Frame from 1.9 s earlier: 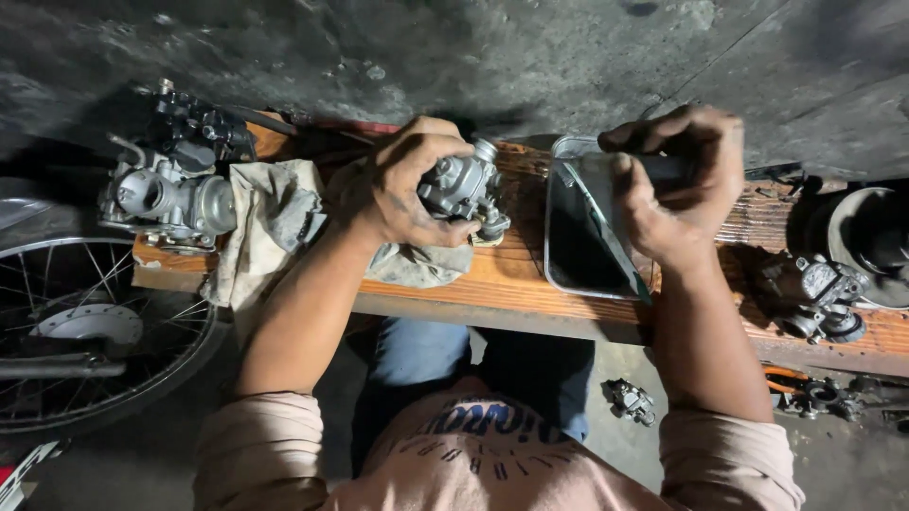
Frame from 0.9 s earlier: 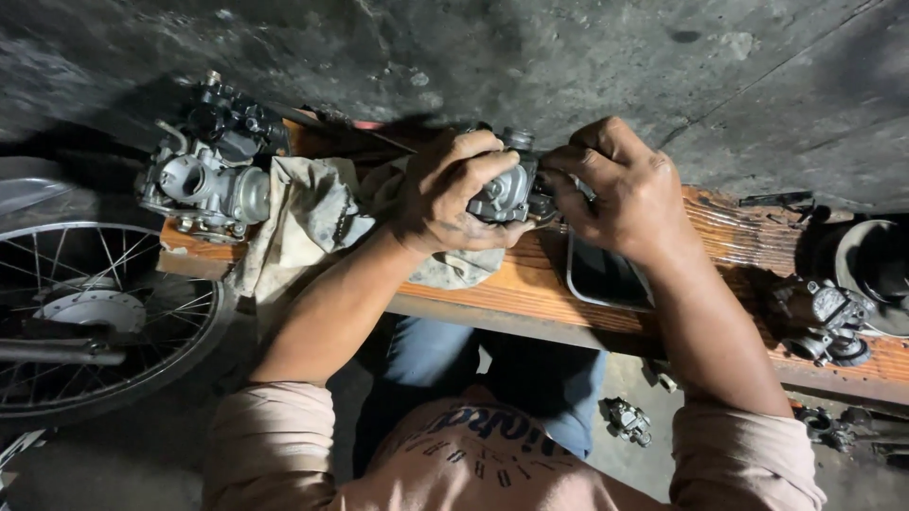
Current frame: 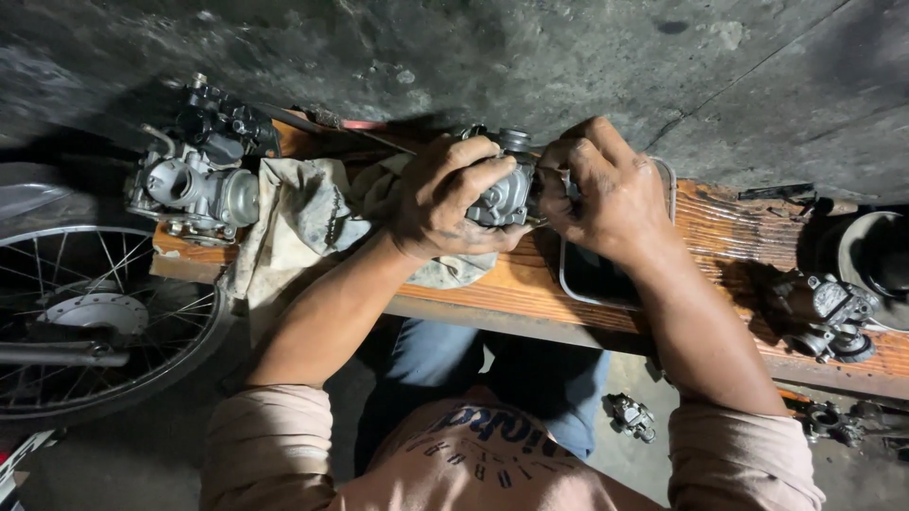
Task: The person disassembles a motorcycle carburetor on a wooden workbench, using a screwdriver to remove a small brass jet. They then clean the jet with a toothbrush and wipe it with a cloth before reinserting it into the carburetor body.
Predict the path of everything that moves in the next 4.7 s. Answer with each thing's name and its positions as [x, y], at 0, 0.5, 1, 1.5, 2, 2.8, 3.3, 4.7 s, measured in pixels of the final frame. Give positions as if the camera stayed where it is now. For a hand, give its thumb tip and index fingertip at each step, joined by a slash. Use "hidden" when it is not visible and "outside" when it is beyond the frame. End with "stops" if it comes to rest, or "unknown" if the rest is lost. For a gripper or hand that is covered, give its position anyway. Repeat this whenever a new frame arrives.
silver carburetor with black and cream fitting: [504, 187] [504, 188] [502, 182] [504, 184] [508, 186] [489, 179] [485, 179] [495, 177]
gray-handled screwdriver: [571, 185] [572, 184] [573, 179] [570, 182] [574, 184] [676, 138] [666, 126] [628, 143]
left hand: [521, 209]/[514, 163] [523, 211]/[511, 161] [523, 203]/[508, 158] [524, 208]/[516, 162] [523, 209]/[517, 165] [505, 212]/[488, 139] [502, 211]/[484, 140] [509, 208]/[491, 140]
right hand: [557, 171]/[551, 172] [563, 174]/[559, 174] [554, 172]/[546, 166] [551, 170]/[545, 168] [557, 171]/[552, 175] [702, 117]/[776, 102] [701, 113]/[735, 86] [677, 132]/[688, 122]

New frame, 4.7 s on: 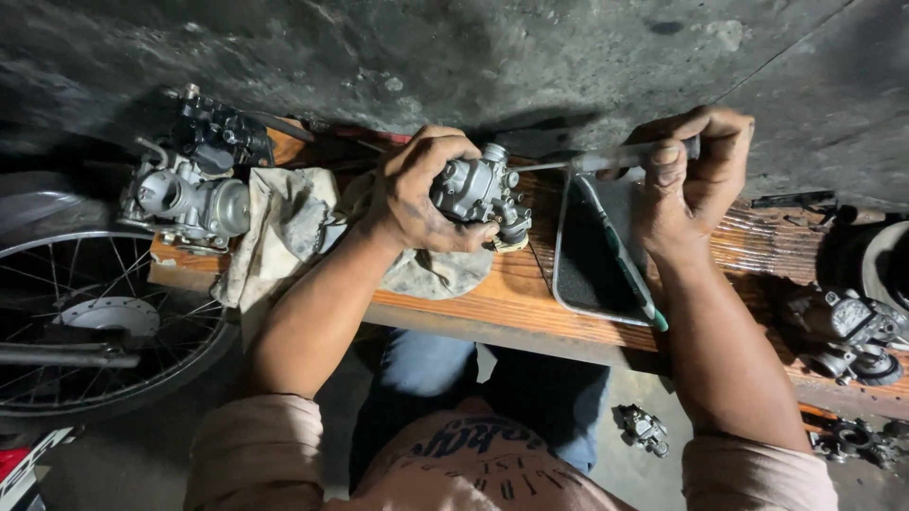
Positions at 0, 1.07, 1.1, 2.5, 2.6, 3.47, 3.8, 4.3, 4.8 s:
right hand: [664, 146]/[679, 135] [644, 163]/[659, 148] [642, 165]/[661, 148] [631, 176]/[676, 147] [638, 174]/[672, 143] [634, 171]/[671, 145] [621, 177]/[663, 147] [620, 182]/[663, 153] [631, 179]/[669, 148]

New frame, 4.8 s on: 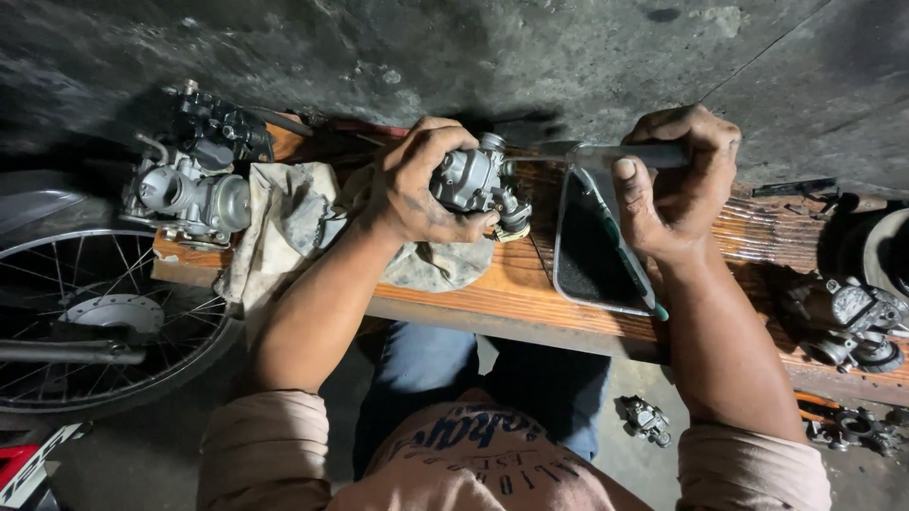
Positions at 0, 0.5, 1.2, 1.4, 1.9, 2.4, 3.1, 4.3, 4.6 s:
right hand: [631, 167]/[669, 136] [611, 179]/[661, 140] [623, 166]/[665, 134] [614, 171]/[665, 132] [616, 172]/[667, 130] [623, 170]/[666, 134] [624, 163]/[675, 128] [617, 174]/[674, 121] [628, 171]/[675, 126]

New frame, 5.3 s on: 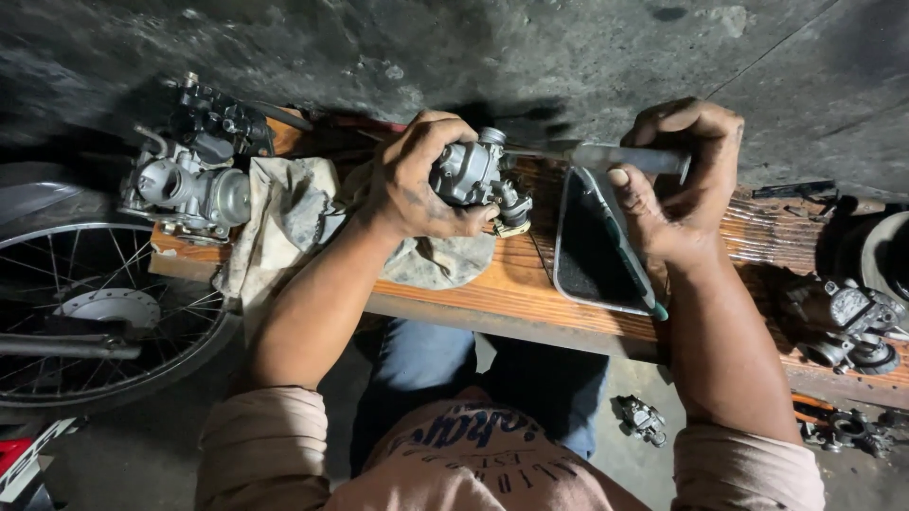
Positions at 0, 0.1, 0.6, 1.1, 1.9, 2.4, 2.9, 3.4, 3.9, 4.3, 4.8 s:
gray-handled screwdriver: [605, 156] [607, 155] [603, 158] [604, 154] [600, 164] [600, 163] [603, 166] [607, 161] [606, 169] [616, 161] [665, 169]
left hand: [499, 204]/[470, 141] [497, 204]/[471, 142] [494, 209]/[469, 136] [494, 209]/[469, 136] [492, 210]/[466, 140] [491, 212]/[469, 141] [493, 215]/[469, 146] [493, 216]/[472, 148] [494, 216]/[473, 149] [494, 213]/[474, 149] [484, 221]/[460, 146]
right hand: [617, 171]/[674, 125] [622, 168]/[673, 123] [624, 165]/[667, 131] [630, 166]/[668, 135] [633, 173]/[663, 133] [619, 172]/[662, 134] [614, 175]/[660, 137] [620, 167]/[667, 132] [617, 182]/[666, 140] [625, 157]/[692, 128] [663, 143]/[666, 153]

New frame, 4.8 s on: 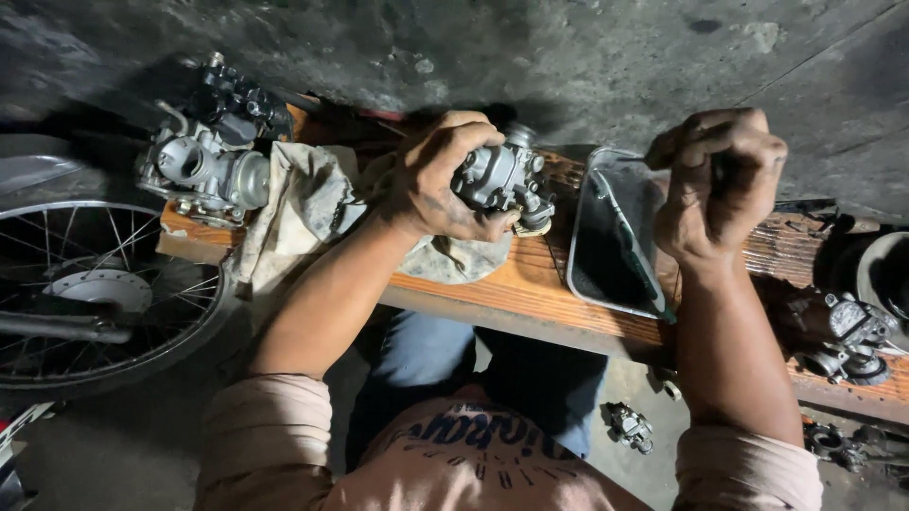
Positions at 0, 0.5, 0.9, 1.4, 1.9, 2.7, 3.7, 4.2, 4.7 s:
gray-handled screwdriver: [699, 170] [582, 184] [567, 189] [563, 183] [563, 182] [566, 185] [581, 183] [630, 178] [670, 185]
small brass jet: hidden hidden hidden hidden hidden hidden hidden [564, 156] [602, 162]
left hand: [513, 214]/[495, 139] [514, 211]/[490, 142] [511, 198]/[492, 147] [508, 196]/[495, 146] [513, 204]/[501, 154] [515, 207]/[505, 156] [513, 203]/[504, 153] [510, 198]/[492, 134] [509, 205]/[498, 129]
right hand: [699, 145]/[701, 155] [553, 162]/[546, 139] [541, 159]/[543, 156] [545, 158]/[539, 162] [544, 167]/[544, 164] [557, 170]/[551, 169] [547, 167]/[548, 172] [583, 161]/[587, 156] [622, 166]/[627, 161]

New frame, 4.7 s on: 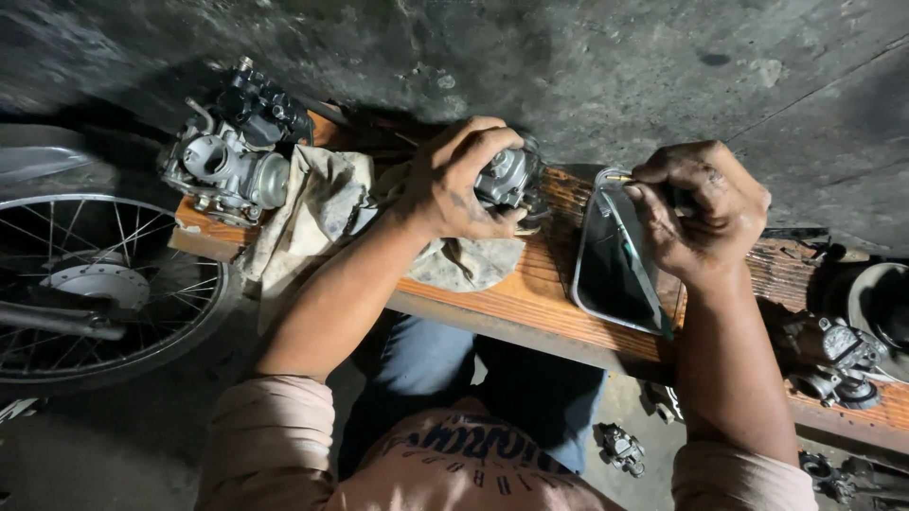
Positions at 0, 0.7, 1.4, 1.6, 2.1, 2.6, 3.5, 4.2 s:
gray-handled screwdriver: [682, 202] [693, 209] [669, 216] [657, 217] [659, 217] [649, 216] [673, 202] [667, 205]
small brass jet: [618, 177] [632, 183] [609, 187] [600, 189] [594, 188] [589, 189] [616, 181] [606, 185]
left hand: [523, 216]/[517, 142] [501, 217]/[508, 135] [499, 223]/[498, 134] [502, 223]/[492, 130] [493, 219]/[512, 121] [491, 197]/[507, 104] [497, 200]/[507, 111] [494, 205]/[514, 110]
right hand: [636, 182]/[641, 177] [652, 187]/[654, 183] [625, 187]/[628, 190] [622, 191]/[625, 190] [611, 188]/[611, 195] [607, 192]/[609, 189] [637, 184]/[636, 179] [632, 186]/[626, 181]

